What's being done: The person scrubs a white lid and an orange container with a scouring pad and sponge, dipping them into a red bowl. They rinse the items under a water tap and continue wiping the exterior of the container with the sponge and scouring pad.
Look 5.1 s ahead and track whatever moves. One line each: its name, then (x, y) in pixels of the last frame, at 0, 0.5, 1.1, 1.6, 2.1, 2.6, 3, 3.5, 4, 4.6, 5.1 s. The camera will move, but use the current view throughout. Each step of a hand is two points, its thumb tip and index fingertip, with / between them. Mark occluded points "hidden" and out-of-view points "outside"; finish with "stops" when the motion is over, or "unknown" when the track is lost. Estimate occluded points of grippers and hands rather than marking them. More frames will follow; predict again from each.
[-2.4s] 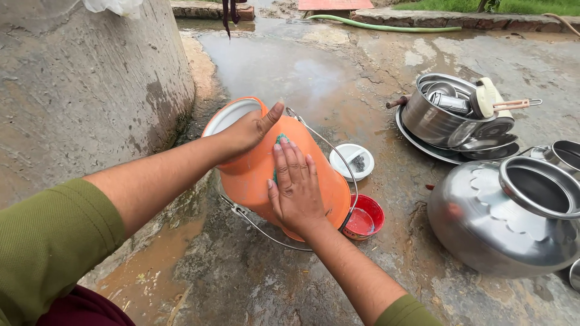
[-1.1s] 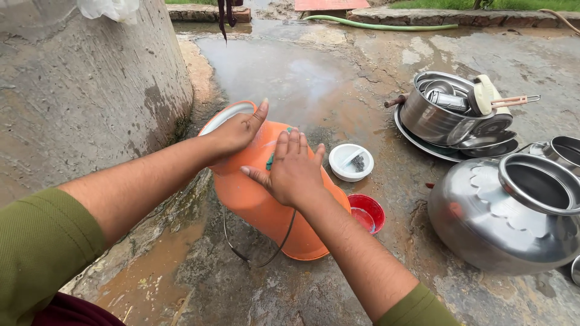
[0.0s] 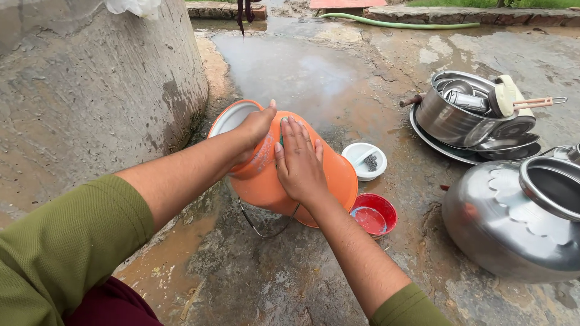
orange container with wire handle: (281, 168) (280, 186) (290, 186) (294, 188) (297, 190) (293, 192) (294, 192) (293, 187) (297, 181) (285, 173) (279, 174)
green scouring pad: hidden hidden (318, 153) (313, 151) (308, 149) (302, 147) (310, 149) (319, 153) (328, 156) (336, 200) (309, 186)
left hand: (273, 104)/(265, 120) (253, 148)/(257, 158) (263, 139)/(256, 142) (279, 133)/(271, 140) (296, 138)/(288, 141) (286, 129)/(277, 151) (286, 135)/(280, 152) (281, 124)/(275, 145) (291, 130)/(280, 140) (264, 121)/(254, 132) (247, 120)/(238, 131)
right hand: (280, 145)/(288, 120) (343, 177)/(346, 170) (316, 158)/(318, 148) (357, 191)/(355, 189) (345, 164)/(337, 167) (297, 149)/(301, 131) (326, 138)/(314, 137) (359, 183)/(355, 185) (324, 162)/(334, 144) (323, 202)/(343, 194) (310, 192)/(309, 172)

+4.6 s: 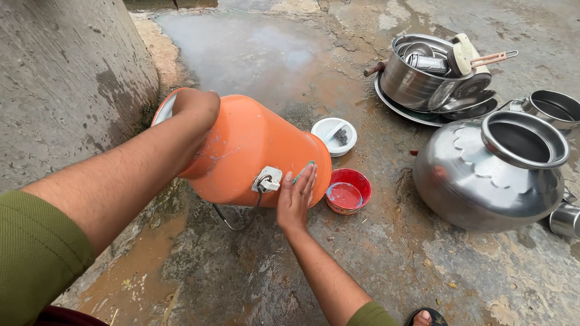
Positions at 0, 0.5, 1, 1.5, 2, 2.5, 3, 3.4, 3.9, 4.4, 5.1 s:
orange container with wire handle: (245, 151) (239, 152) (235, 155) (236, 153) (244, 158) (248, 159) (239, 170) (232, 156) (234, 160) (244, 163) (251, 172)
green scouring pad: (304, 172) (270, 161) (247, 173) (269, 179) (326, 161) (271, 144) (244, 132) (242, 123) (269, 138) (302, 146) (296, 138)
left hand: (212, 95)/(205, 110) (193, 97)/(186, 111) (192, 96)/(187, 111) (186, 97)/(183, 115) (196, 110)/(197, 115) (197, 120)/(194, 123) (204, 104)/(219, 128) (210, 115)/(211, 136) (204, 131)/(202, 133) (230, 113)/(233, 137) (250, 132)/(247, 136)
right hand: (290, 176)/(310, 166) (272, 167)/(268, 146) (255, 179)/(247, 172) (273, 185)/(267, 177) (332, 161)/(330, 151) (270, 147)/(281, 126) (236, 138)/(245, 115) (235, 137)/(239, 112) (265, 138)/(266, 128) (310, 152)/(306, 148) (306, 106)/(300, 124)

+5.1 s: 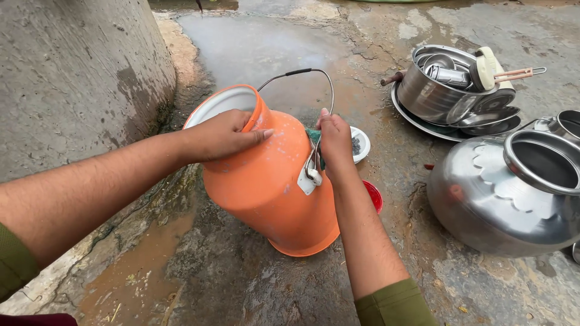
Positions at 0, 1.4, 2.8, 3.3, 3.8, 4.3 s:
orange container with wire handle: (267, 174) (249, 153) (251, 164) (256, 157) (251, 155) (248, 148)
green scouring pad: (314, 142) (289, 145) (277, 146) (277, 121) (325, 148) (295, 152)
left hand: (269, 134)/(266, 138) (223, 131)/(233, 138) (218, 104)/(218, 109) (225, 127)/(225, 126) (224, 116)/(221, 112) (226, 101)/(210, 103)
right hand: (326, 110)/(319, 128) (292, 157)/(291, 135) (278, 154)/(286, 130) (260, 151)/(287, 117) (328, 156)/(330, 152) (293, 168)/(305, 146)

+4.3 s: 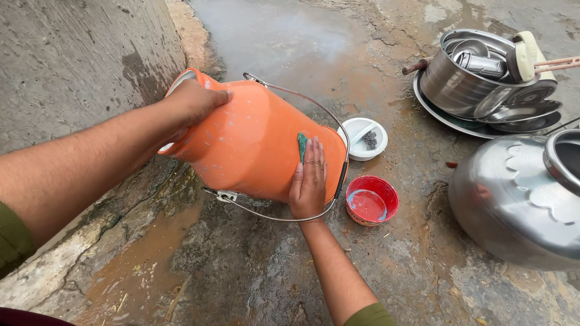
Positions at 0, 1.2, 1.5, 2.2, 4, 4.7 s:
orange container with wire handle: (254, 142) (261, 139) (261, 134) (257, 131) hidden (238, 148)
green scouring pad: (303, 147) (334, 144) (311, 131) (320, 151) (374, 198) (374, 198)
steel wool scrubber: (370, 139) (370, 139) (370, 139) (370, 139) hidden (321, 166)
left hand: (230, 92)/(214, 93) (243, 90)/(238, 95) (242, 85)/(235, 93) (241, 76)/(237, 82) unknown
right hand: (300, 164)/(314, 141) (325, 154)/(336, 140) (289, 164)/(310, 131) (291, 178)/(317, 151) (371, 127)/(382, 134) (325, 166)/(329, 158)

